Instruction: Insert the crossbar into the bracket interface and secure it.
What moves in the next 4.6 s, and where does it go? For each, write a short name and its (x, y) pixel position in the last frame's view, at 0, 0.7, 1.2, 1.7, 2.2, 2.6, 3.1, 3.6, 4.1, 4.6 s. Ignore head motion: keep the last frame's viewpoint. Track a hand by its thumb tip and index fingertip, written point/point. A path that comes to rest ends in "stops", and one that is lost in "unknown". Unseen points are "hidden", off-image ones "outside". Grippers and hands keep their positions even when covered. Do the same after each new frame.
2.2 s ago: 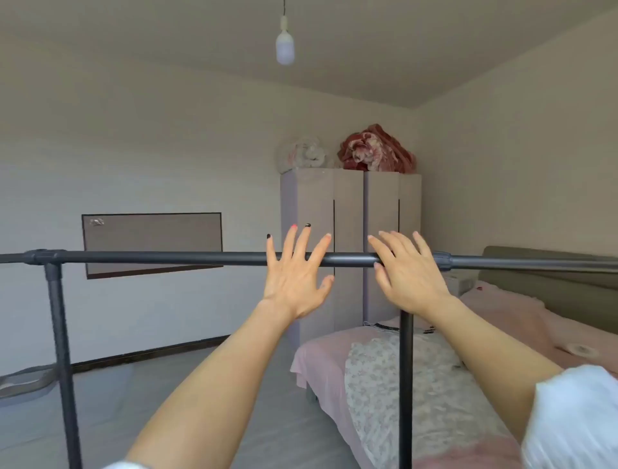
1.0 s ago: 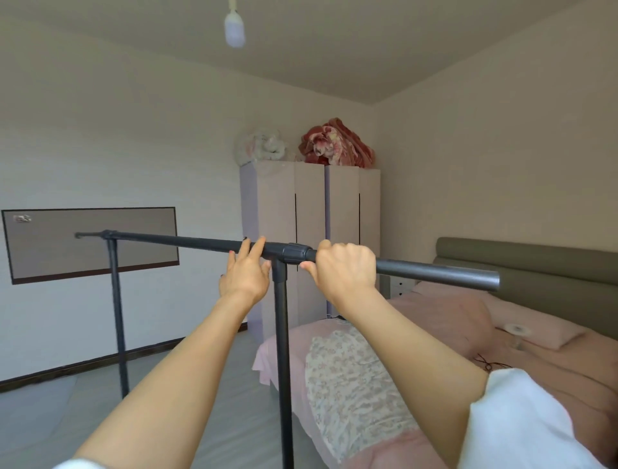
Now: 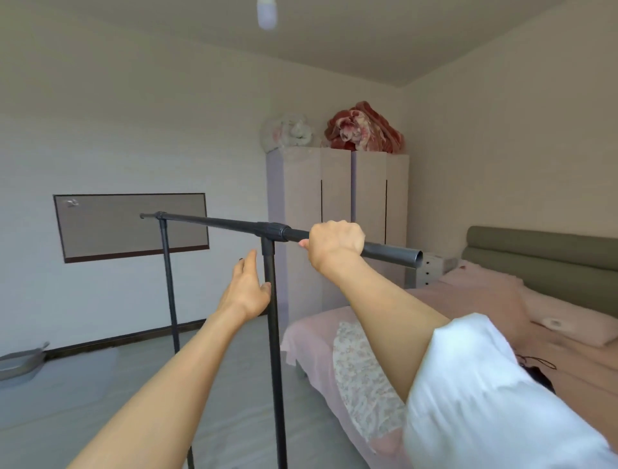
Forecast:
black metal clothes rack: (205, 221) (197, 222) (191, 219) (162, 217) (133, 214) (137, 211) (150, 207) (149, 207) (155, 206) (160, 203)
left hand: (266, 281)/(252, 248) (307, 233)/(314, 240) (264, 231)/(269, 231) (214, 242)/(216, 223) (176, 231)/(178, 219) (175, 225)/(175, 213) (182, 218)/(180, 209) (179, 215)/(178, 209) (176, 213)/(175, 208) (184, 210)/(182, 206)
right hand: (304, 237)/(321, 243) (341, 254)/(339, 254) (282, 249)/(286, 254) (225, 241)/(223, 246) (179, 230)/(178, 236) (178, 219)/(180, 225) (191, 212)/(193, 218) (187, 211)/(189, 217) (182, 210)/(183, 215) (193, 208)/(194, 211)

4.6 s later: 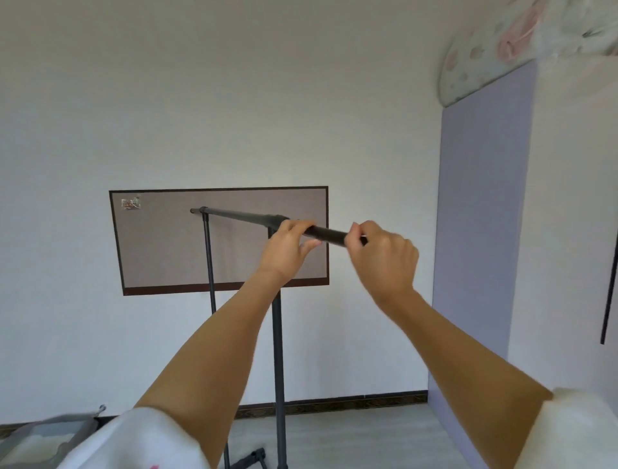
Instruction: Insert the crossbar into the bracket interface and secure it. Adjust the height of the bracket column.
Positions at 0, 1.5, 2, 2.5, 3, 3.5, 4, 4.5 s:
black metal clothes rack: (237, 216) (249, 213) (258, 211) (260, 208) (266, 207) (283, 208) (301, 208) (320, 209)
left hand: (319, 240)/(312, 222) (313, 279)/(312, 275) (324, 270)/(323, 266) (344, 255)/(343, 251) (352, 247)/(351, 243) (363, 240)/(360, 237) (385, 237)/(382, 234) (405, 236)/(403, 233)
right hand: (358, 235)/(363, 251) (298, 319)/(303, 314) (315, 311)/(317, 309) (337, 286)/(337, 285) (345, 274)/(346, 273) (356, 266)/(356, 265) (379, 261)/(379, 260) (398, 259)/(398, 259)

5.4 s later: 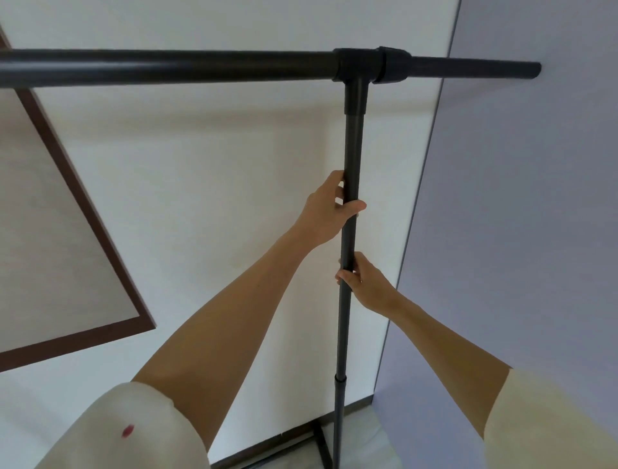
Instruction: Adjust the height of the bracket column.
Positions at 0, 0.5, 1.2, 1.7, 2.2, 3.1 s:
black metal clothes rack: (97, 68) (93, 60) (84, 61) (121, 69) (121, 69) (175, 70)
left hand: (363, 199)/(351, 182) (356, 235)/(353, 205) (285, 262)/(265, 228) outside outside outside
right hand: (338, 267)/(339, 263) (337, 310)/(340, 303) (349, 340)/(352, 348) (100, 409)/(121, 390) outside outside

